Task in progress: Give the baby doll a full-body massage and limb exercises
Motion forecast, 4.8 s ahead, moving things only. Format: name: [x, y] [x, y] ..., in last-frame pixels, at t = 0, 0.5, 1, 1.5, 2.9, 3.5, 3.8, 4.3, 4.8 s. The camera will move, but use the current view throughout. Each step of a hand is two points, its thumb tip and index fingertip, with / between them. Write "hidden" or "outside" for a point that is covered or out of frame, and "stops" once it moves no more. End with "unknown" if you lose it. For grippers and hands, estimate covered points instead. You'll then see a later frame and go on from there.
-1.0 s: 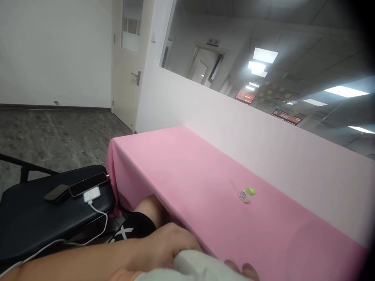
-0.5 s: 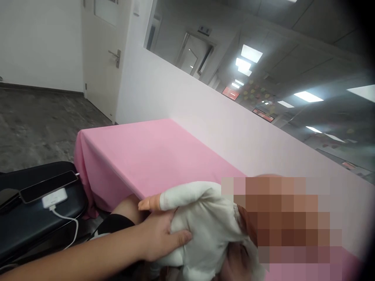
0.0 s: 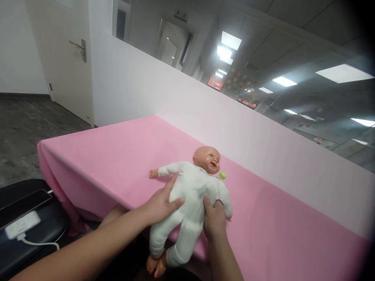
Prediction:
baby doll in white onesie: [190, 197] [188, 188] [188, 184] stops
left hand: [183, 202]/[176, 174] [186, 183]/[180, 168] [183, 177]/[177, 173] [204, 146]/[205, 150] [199, 155]/[199, 151] stops
right hand: [205, 193]/[204, 194] [201, 181]/[202, 185] [202, 182]/[209, 192] [210, 156]/[210, 155] [206, 159]/[207, 155] [203, 158]/[206, 155] [206, 157]/[206, 155] stops

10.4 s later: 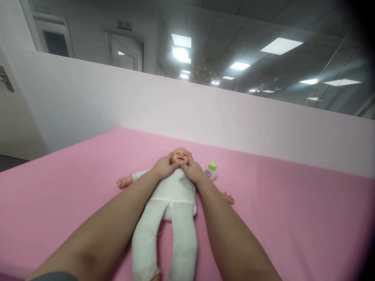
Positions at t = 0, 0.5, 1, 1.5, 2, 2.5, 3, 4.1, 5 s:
left hand: [181, 161]/[177, 156] [177, 161]/[174, 157] [179, 160]/[176, 157] [180, 163]/[175, 157] [174, 156]/[176, 157] [179, 162]/[176, 158] [174, 157]/[176, 157] [172, 155]/[176, 158] [177, 161]/[176, 158]

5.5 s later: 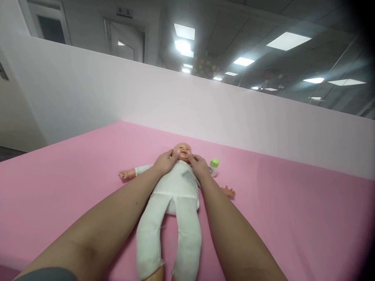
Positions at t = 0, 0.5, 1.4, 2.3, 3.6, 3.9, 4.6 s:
left hand: [179, 152]/[178, 154] [181, 156]/[177, 154] [181, 156]/[177, 152] [173, 152]/[173, 156] [210, 151]/[210, 155] unknown
right hand: [188, 154]/[188, 157] [183, 158]/[187, 156] [184, 157]/[188, 155] [189, 158]/[190, 160] [208, 169]/[214, 155] [210, 169]/[214, 155] [172, 188]/[180, 167]

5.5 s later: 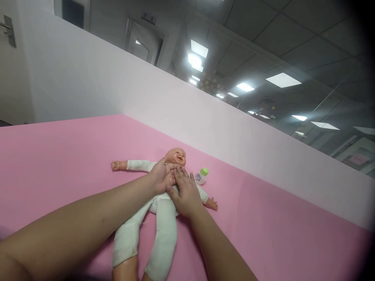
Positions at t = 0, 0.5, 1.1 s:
right hand: [167, 186]/[173, 169] [164, 198]/[163, 177] [167, 189]/[172, 172]

